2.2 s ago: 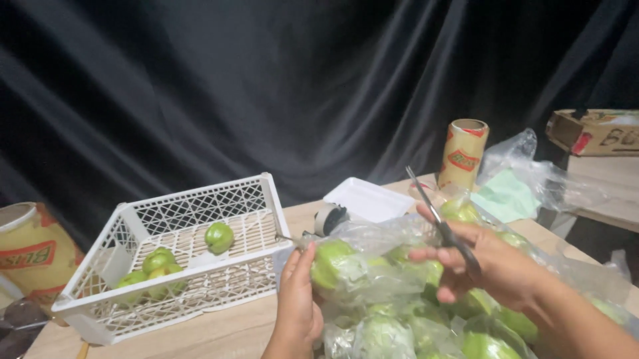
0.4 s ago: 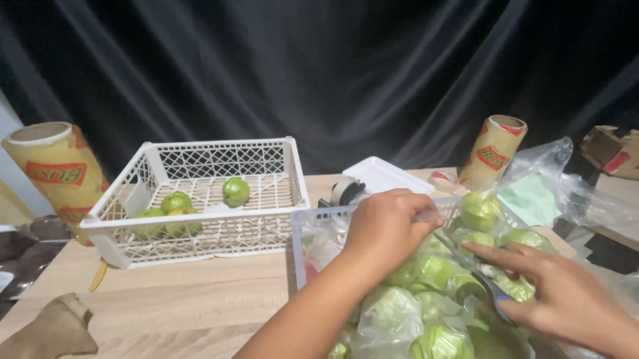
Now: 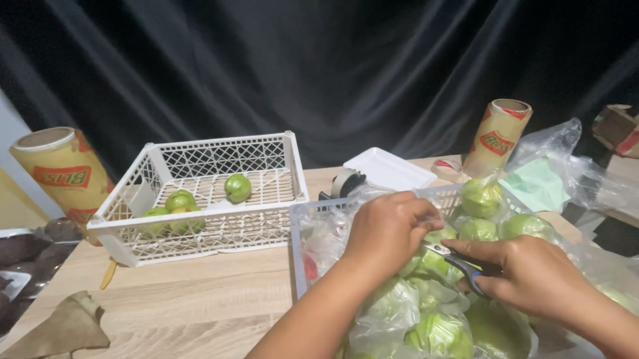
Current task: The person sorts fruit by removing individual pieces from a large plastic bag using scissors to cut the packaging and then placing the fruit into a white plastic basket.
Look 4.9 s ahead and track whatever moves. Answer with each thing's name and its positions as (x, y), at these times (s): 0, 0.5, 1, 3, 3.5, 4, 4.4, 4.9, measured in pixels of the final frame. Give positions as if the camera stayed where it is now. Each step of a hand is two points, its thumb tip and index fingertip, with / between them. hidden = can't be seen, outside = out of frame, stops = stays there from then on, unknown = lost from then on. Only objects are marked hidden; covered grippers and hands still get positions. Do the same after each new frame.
scissors with dark handles: (454, 257) (506, 228) (416, 259) (419, 241) (432, 226) (446, 210) (458, 196) (465, 194)
green guava: (409, 261) (389, 247) (383, 249) (393, 246) (366, 245) (405, 204) (391, 212) (398, 215)
clear plastic fruit bag: (427, 239) (404, 219) (388, 224) (396, 230) (380, 256) (417, 225) (395, 232) (390, 238)
left hand: (428, 225)/(435, 221) (381, 182)/(382, 186) (353, 192)/(359, 196) (391, 233)/(390, 243) (362, 216)/(358, 225) (390, 206)/(381, 223) (378, 199)/(367, 211) (365, 207)/(360, 223)
right hand: (474, 283)/(447, 243) (481, 259)/(480, 235) (435, 269)/(415, 255) (438, 268)/(419, 239) unknown

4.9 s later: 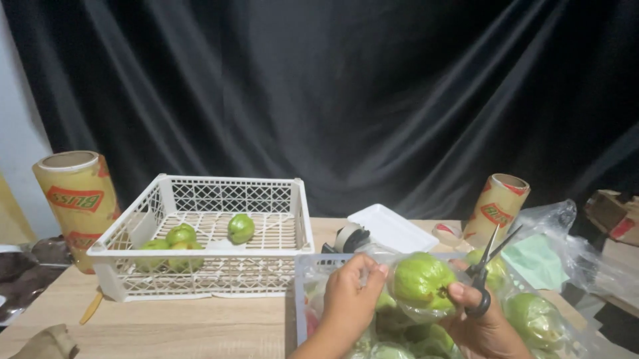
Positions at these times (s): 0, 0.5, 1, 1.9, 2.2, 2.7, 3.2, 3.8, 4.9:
scissors with dark handles: (481, 267) (481, 270) (471, 269) (482, 255) (556, 256) (568, 263) outside outside (467, 335)
green guava: (423, 283) (421, 277) (409, 290) (401, 266) (366, 237) (295, 256) (254, 268) (259, 256) (259, 256)
clear plastic fruit bag: (409, 304) (388, 270) (428, 269) (430, 288) (466, 265) (486, 290) (490, 297) stops
left hand: (382, 268)/(375, 283) (393, 287)/(368, 236) (429, 318)/(398, 263) (407, 273)/(400, 263) (351, 244)/(360, 231) (262, 249)/(230, 238) (255, 241)/(228, 217) outside/(486, 352) (406, 270)/(405, 280)
right hand: (448, 285)/(430, 256) (435, 298)/(457, 275) (435, 280)/(457, 271) (454, 263)/(475, 254) (517, 267)/(533, 255) (549, 260)/(568, 266) outside outside outside/(463, 318)

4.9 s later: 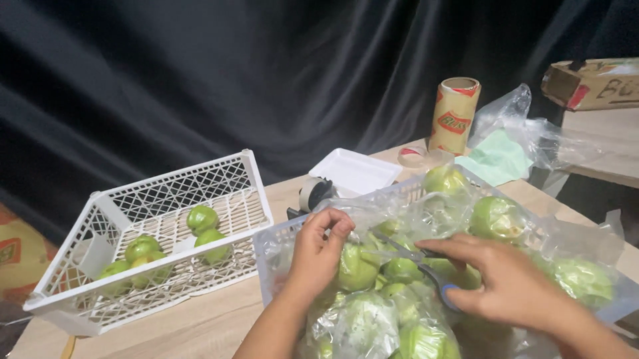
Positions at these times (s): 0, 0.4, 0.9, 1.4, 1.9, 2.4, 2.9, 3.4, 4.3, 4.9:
scissors with dark handles: (421, 261) (404, 261) (411, 259) (400, 258) (406, 260) (477, 224) (360, 242) (345, 249) (371, 277) (372, 214)
clear plastic fruit bag: (367, 227) (359, 221) (363, 221) (363, 224) (360, 223) (363, 224) (353, 223) (353, 221) (345, 225) (349, 237)
left hand: (347, 221)/(351, 229) (353, 228)/(354, 235) (362, 237)/(357, 226) (366, 242)/(358, 244) (357, 235)/(352, 241) (354, 234)/(348, 230) (351, 235)/(346, 233) (342, 224)/(342, 228) (307, 216)/(313, 221) (338, 216)/(338, 218)
right hand: (451, 293)/(416, 247) (440, 289)/(402, 250) (447, 278)/(409, 247) (435, 283)/(398, 247) (440, 280)/(403, 247) (472, 255)/(460, 224) (364, 264)/(365, 234) (367, 262)/(349, 236) (406, 287)/(373, 270) (353, 250)/(368, 225)

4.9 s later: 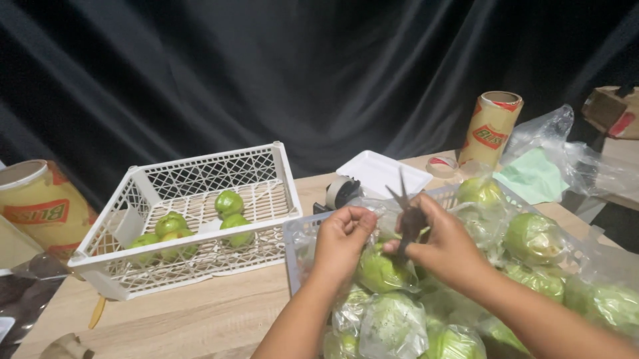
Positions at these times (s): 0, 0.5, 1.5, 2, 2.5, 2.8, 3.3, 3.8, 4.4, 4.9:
scissors with dark handles: (409, 214) (418, 209) (447, 202) (428, 205) (443, 208) (414, 229) (421, 241) (444, 227) (447, 222) (514, 198)
green guava: (384, 267) (390, 268) (378, 236) (384, 250) (397, 244) (381, 263) (387, 244) (400, 257) (406, 230) (404, 239)
clear plastic fruit bag: (383, 234) (394, 230) (380, 208) (378, 216) (387, 211) (385, 224) (376, 211) (373, 215) (433, 183) (466, 210)
left hand: (374, 213)/(373, 215) (385, 216)/(385, 225) (326, 198)/(331, 204) (341, 205)/(344, 210) (390, 221)/(364, 192) (371, 215)/(359, 215) (360, 202)/(358, 201) (375, 214)/(370, 220) (394, 213)/(398, 217) (396, 227)/(406, 215)
right hand: (386, 248)/(403, 225) (415, 233)/(412, 218) (423, 210)/(432, 210) (401, 227)/(412, 208) (405, 239)/(418, 202) (382, 276)/(397, 208) (385, 270)/(403, 207) (409, 280)/(421, 222) (409, 253)/(426, 196) (483, 189)/(501, 175)

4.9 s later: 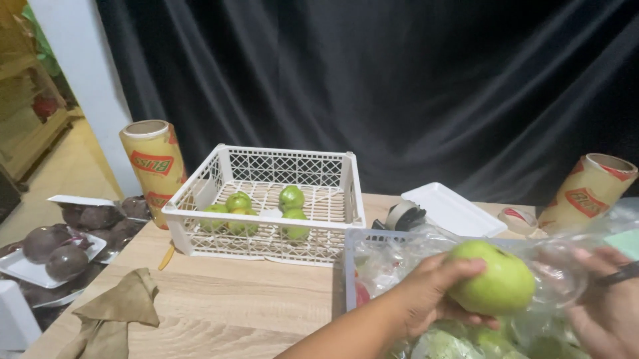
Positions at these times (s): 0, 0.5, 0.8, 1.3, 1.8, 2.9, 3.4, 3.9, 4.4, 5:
scissors with dark handles: (619, 274) (556, 256) (547, 261) (594, 255) (590, 257) (635, 238) (619, 239) (559, 254) (489, 287) (495, 289)
green guava: (490, 278) (278, 174) (276, 200) (269, 203) stops
green guava in plastic wrap: hidden hidden hidden hidden hidden hidden hidden (496, 272) (438, 275) (438, 273)
clear plastic fruit bag: (554, 271) (519, 264) (511, 270) (550, 282) (533, 282) (511, 282) (511, 282) hidden hidden hidden
left hand: (484, 264)/(489, 256) (300, 179)/(268, 163) (292, 208)/(264, 193) (293, 187)/(270, 171) (493, 269)/(506, 254) outside outside (479, 226)/(488, 233) (437, 239)/(435, 249) (452, 276)/(436, 242)
right hand: (580, 255)/(606, 245) (518, 273)/(545, 255) (515, 283)/(533, 263) (539, 267)/(555, 251) (542, 272)/(547, 247) (607, 245)/(598, 236) (589, 246)/(586, 237) (540, 278)/(548, 238) (515, 325)/(490, 274) (526, 317)/(497, 280)

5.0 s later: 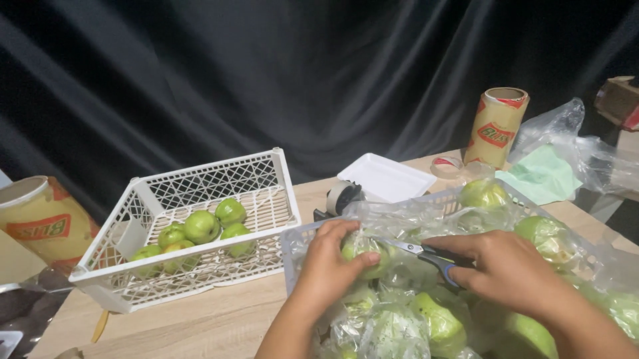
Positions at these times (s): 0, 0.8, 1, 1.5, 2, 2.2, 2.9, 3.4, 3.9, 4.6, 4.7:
scissors with dark handles: (423, 252) (420, 257) (418, 257) (422, 248) (417, 253) (414, 255) (429, 247) (454, 246) (456, 251) (405, 269) (414, 275)
green guava in plastic wrap: (367, 255) (366, 265) (365, 265) (356, 255) (360, 266) (366, 269) (366, 255) (370, 250) (381, 250) (393, 281) (388, 281)
left hand: (379, 256)/(360, 223) (362, 240)/(365, 246) (359, 240)/(365, 244) (338, 230)/(347, 234) (350, 238)/(358, 242) (356, 242)/(362, 245) (358, 228)/(355, 228) (351, 241)/(353, 241) (370, 233)/(369, 236) (386, 243)/(391, 242) (383, 237)/(382, 243)
right hand: (453, 271)/(424, 242) (452, 277)/(425, 246) (449, 276)/(422, 246) (456, 270)/(426, 239) (447, 276)/(419, 239) (444, 274)/(416, 242) (449, 273)/(436, 235) (438, 272)/(454, 233) (419, 260)/(446, 241) (424, 293)/(414, 265) (427, 298)/(409, 267)

